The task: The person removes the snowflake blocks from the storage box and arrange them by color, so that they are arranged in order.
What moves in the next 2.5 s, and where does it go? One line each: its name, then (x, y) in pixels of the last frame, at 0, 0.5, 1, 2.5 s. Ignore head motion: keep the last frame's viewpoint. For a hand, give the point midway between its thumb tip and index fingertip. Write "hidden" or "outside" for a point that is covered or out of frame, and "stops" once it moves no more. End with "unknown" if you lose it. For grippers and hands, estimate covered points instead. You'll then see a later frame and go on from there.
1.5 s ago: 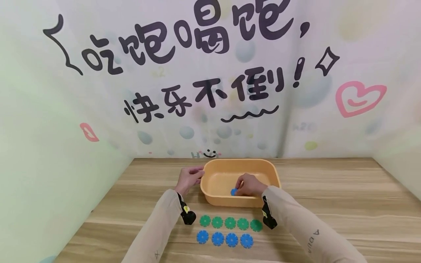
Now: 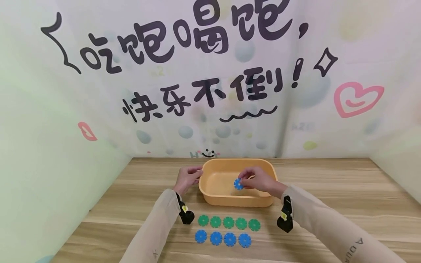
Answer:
blue snowflake block: (239, 184) (246, 194) (255, 223) (260, 240)
right hand: (239, 182) (246, 191) (253, 219) (259, 235)

